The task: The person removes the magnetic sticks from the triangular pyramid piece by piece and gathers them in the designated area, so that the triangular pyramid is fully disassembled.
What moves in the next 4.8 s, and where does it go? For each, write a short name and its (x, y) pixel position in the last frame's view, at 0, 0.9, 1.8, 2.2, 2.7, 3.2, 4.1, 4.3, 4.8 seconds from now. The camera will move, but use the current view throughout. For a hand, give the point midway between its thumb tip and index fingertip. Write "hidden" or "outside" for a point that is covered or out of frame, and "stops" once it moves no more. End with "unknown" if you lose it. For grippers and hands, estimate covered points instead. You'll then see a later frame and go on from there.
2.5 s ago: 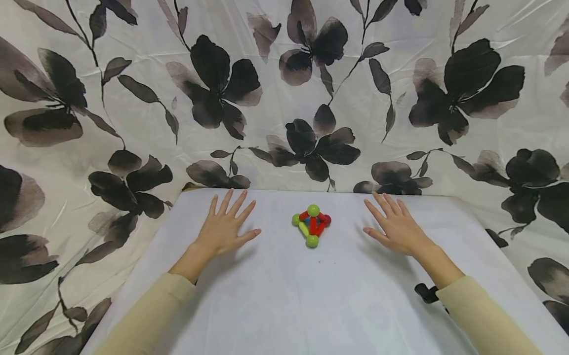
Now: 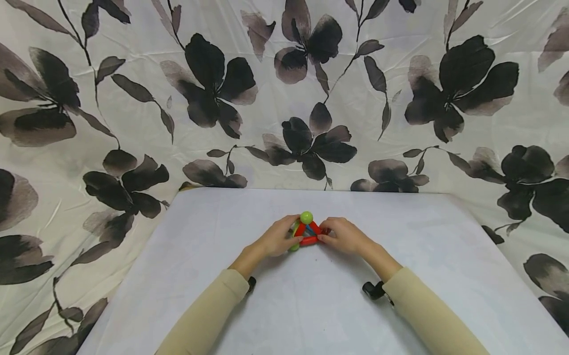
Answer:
green magnetic ball: (307, 217) (306, 217) (303, 216) (292, 214) (282, 216) (275, 221) (269, 233) stops
red magnetic stick: hidden hidden hidden hidden (291, 219) (286, 222) (282, 229) stops
red magnetic stick: (300, 231) (299, 233) (297, 233) (292, 231) (288, 232) (283, 234) (282, 240) stops
left hand: (294, 225) (301, 218) (298, 216) (288, 215) (278, 215) (271, 221) (263, 232) stops
right hand: (310, 236) (303, 230) (304, 229) (308, 228) (316, 228) (320, 230) (326, 236) stops

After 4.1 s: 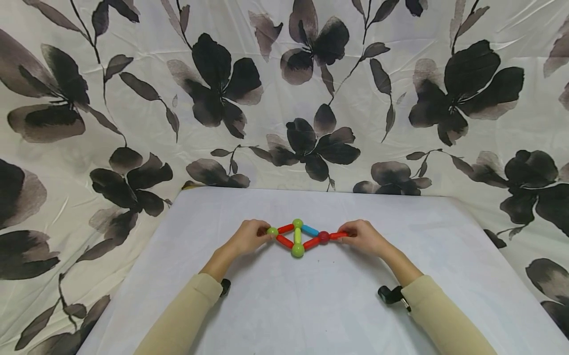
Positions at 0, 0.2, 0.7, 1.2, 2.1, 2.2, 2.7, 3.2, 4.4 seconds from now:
right hand: (329, 236) (329, 237) (329, 237) (323, 232) (278, 227) (276, 229) (275, 232) (275, 232) (282, 227)

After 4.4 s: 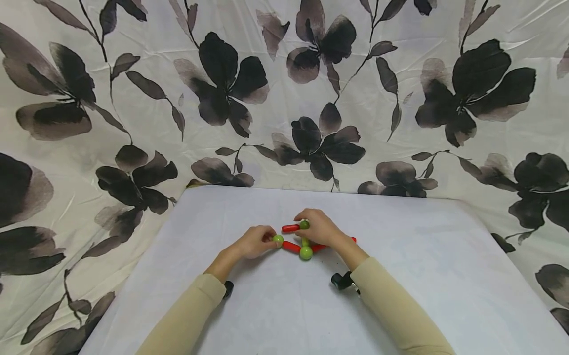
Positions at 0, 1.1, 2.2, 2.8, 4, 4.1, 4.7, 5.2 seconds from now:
green magnetic ball: (277, 241) (278, 239) (276, 237) (274, 237) (302, 206) (307, 204) (311, 199) (309, 198)
left hand: (270, 240) (270, 239) (268, 237) (267, 238) (294, 205) (296, 204) (301, 197) (285, 212)
right hand: (286, 226) (280, 245) (282, 251) (287, 249) (300, 253) stops

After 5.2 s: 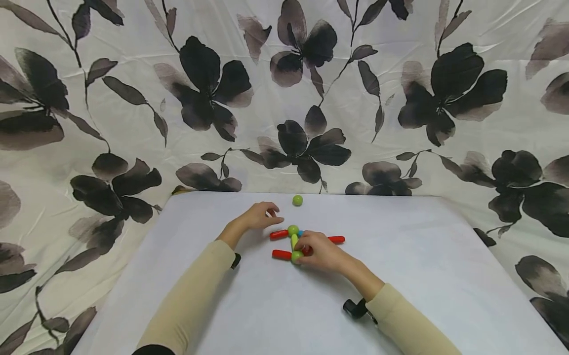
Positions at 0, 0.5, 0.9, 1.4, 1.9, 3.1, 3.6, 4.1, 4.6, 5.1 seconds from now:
red magnetic stick: (279, 234) (280, 233) (280, 233) (280, 234) (280, 234) (268, 228) (232, 219) (225, 218) stops
left hand: (273, 215) (270, 234) (267, 236) (268, 235) (269, 236) (258, 231) (224, 221) (216, 222) (213, 224) (242, 238)
right hand: (286, 257) (286, 256) (286, 256) (285, 235) (283, 229) (283, 230) (283, 230) (283, 230) (286, 227) (294, 239)

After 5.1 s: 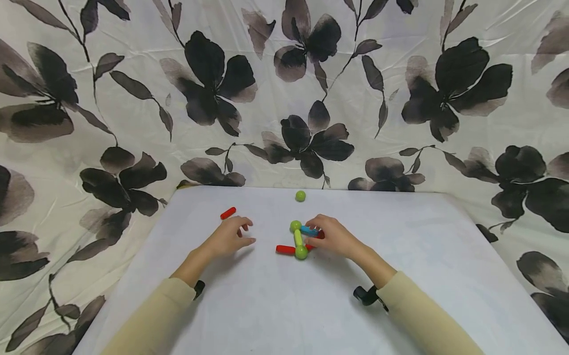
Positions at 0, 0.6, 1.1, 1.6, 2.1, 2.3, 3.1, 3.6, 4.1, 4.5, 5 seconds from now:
red magnetic stick: (285, 249) (285, 250) (285, 250) (283, 246) (274, 243) (262, 240) (216, 231) (212, 231) stops
left hand: (246, 231) (274, 250) (276, 251) (273, 249) (264, 247) (253, 244) (207, 235) (203, 234) (203, 229) (229, 230) (278, 249)
right hand: (297, 233) (292, 251) (291, 252) (291, 251) (291, 251) (290, 252) (291, 252) (290, 251) (295, 243) (302, 241) (296, 246)

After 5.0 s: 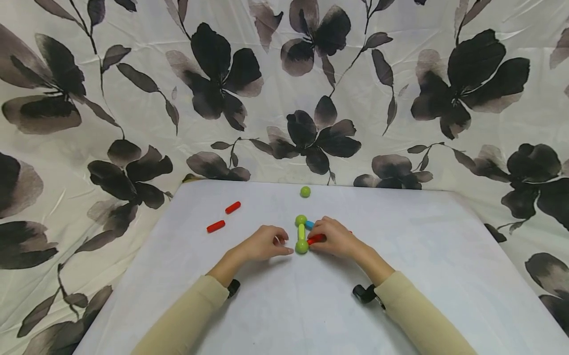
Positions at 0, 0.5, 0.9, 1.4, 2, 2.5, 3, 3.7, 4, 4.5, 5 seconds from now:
green magnetic ball: (301, 247) (301, 244) (301, 243) (299, 243) (295, 241) (294, 242) (294, 241) (294, 244) (287, 240) (282, 235) (287, 211)
left hand: (282, 245) (294, 245) (293, 245) (291, 245) (287, 243) (287, 243) (285, 243) (285, 244) (280, 241) (275, 236) (279, 211)
right hand: (300, 243) (300, 242) (299, 243) (303, 240) (301, 238) (290, 232) (289, 234) (291, 231) (291, 232) (294, 229) (300, 223)

